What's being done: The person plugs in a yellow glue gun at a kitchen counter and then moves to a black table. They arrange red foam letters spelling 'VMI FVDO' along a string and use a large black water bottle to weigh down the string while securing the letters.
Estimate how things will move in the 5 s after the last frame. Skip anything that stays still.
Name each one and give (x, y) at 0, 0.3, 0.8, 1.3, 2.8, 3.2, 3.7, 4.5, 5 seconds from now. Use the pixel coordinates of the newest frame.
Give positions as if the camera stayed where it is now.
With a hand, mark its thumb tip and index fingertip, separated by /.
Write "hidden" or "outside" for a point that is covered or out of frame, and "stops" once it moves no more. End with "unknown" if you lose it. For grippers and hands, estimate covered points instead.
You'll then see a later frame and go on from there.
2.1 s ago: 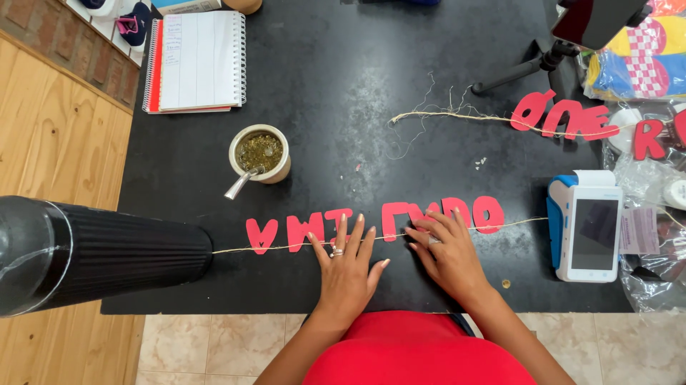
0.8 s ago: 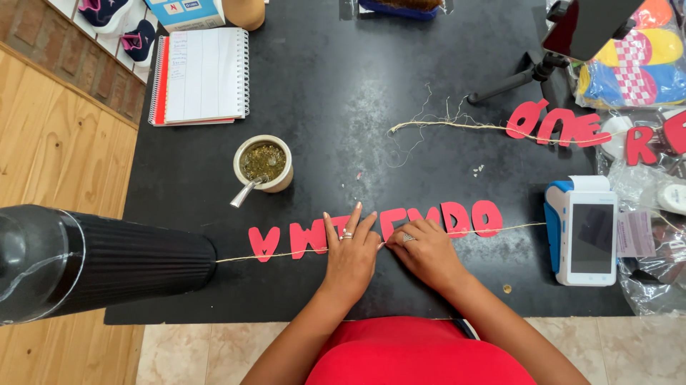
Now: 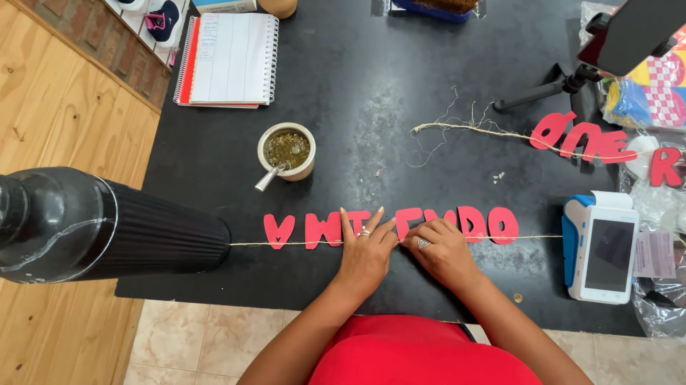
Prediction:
long twine string: (399, 242) (399, 241) (401, 241) (401, 242) (431, 237) (431, 237) (431, 237) (404, 237) (402, 237)
left hand: (398, 239)/(393, 241) (398, 238)/(393, 241) (395, 240)/(392, 241) (401, 246)/(399, 237) (429, 239)/(423, 236) (428, 240)/(422, 237) (429, 241)/(422, 239) (438, 264)/(444, 244) (438, 266)/(445, 241)
right hand: (405, 237)/(412, 245) (405, 239)/(408, 243) (417, 232)/(421, 230) (503, 231)/(504, 235) (455, 247)/(457, 241) (453, 250)/(452, 244) (451, 253)/(450, 244) (453, 236)/(459, 237) (450, 236)/(457, 235)

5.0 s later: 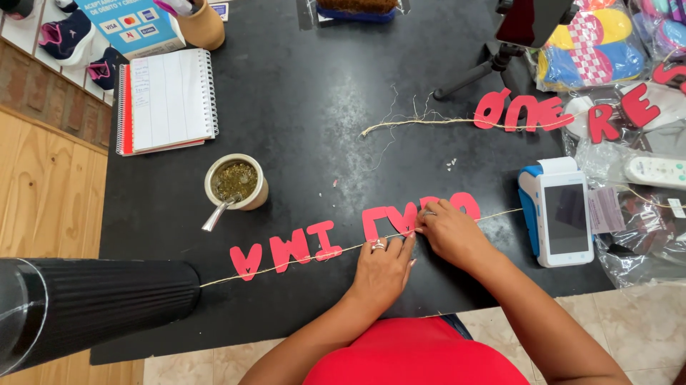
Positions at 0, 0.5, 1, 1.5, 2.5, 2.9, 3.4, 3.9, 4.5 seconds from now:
right hand: (420, 231)/(426, 228) (419, 231)/(427, 229) (420, 230)/(424, 232) (419, 227)/(424, 226) (412, 229)/(414, 227) (415, 225)/(418, 228) (415, 228)/(416, 226) (410, 235)/(423, 230) (413, 229)/(410, 231)

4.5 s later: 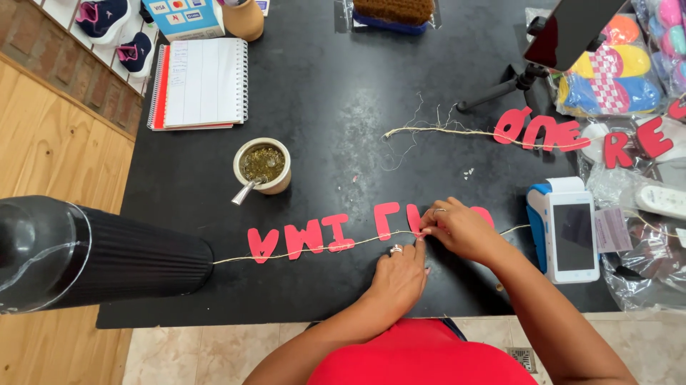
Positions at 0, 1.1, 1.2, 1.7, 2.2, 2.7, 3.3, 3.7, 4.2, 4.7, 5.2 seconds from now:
long twine string: (375, 238) (374, 239) (374, 239) (375, 238) (374, 238) (374, 241) (373, 243) (372, 242) (373, 242) (411, 231) (383, 239)
left hand: (428, 272)/(420, 237) (429, 271)/(419, 235) (430, 271)/(419, 235) (429, 273)/(420, 240) (430, 273)/(423, 240) (430, 269)/(424, 237) (431, 265)/(424, 236) (430, 266)/(423, 236) (424, 274)/(427, 252) (405, 232)/(414, 217) (410, 227)/(407, 220)
right hand: (425, 231)/(421, 232) (434, 234)/(422, 230) (433, 234)/(423, 230) (426, 229)/(428, 226) (427, 229)/(435, 227) (428, 229)/(437, 232) (423, 231)/(431, 230) (424, 232)/(430, 231) stops

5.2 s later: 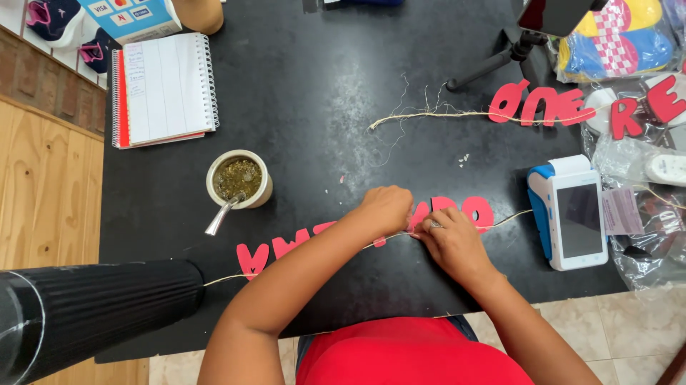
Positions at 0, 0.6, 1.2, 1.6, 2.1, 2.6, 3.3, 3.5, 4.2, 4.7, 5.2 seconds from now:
long twine string: (377, 242) (389, 237) (392, 237) (391, 236) (390, 235) (390, 235) (396, 235) (394, 235) (394, 234) (399, 235) (392, 236)

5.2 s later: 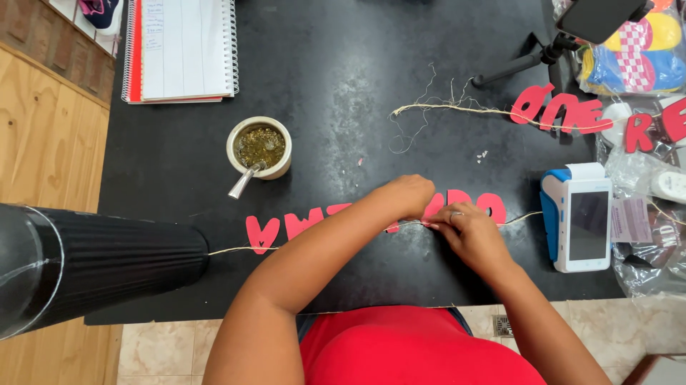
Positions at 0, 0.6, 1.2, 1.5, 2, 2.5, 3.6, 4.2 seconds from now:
long twine string: (405, 222) (371, 235) (377, 234) (379, 228) (379, 229) (381, 225) (386, 228) (390, 220)
left hand: (417, 212)/(416, 208) (424, 255)/(430, 235) (429, 257)/(428, 228) (429, 257)/(429, 226) (428, 258)/(423, 225) (431, 257)/(425, 222) (407, 266)/(412, 250) (346, 284)/(346, 263)
right hand: (432, 224)/(434, 225) (439, 223)/(431, 224) (439, 219)/(435, 224) (437, 215)/(440, 221) (434, 220)/(439, 223) (436, 221)/(441, 224) (433, 229)/(432, 219) (433, 257)/(428, 241)

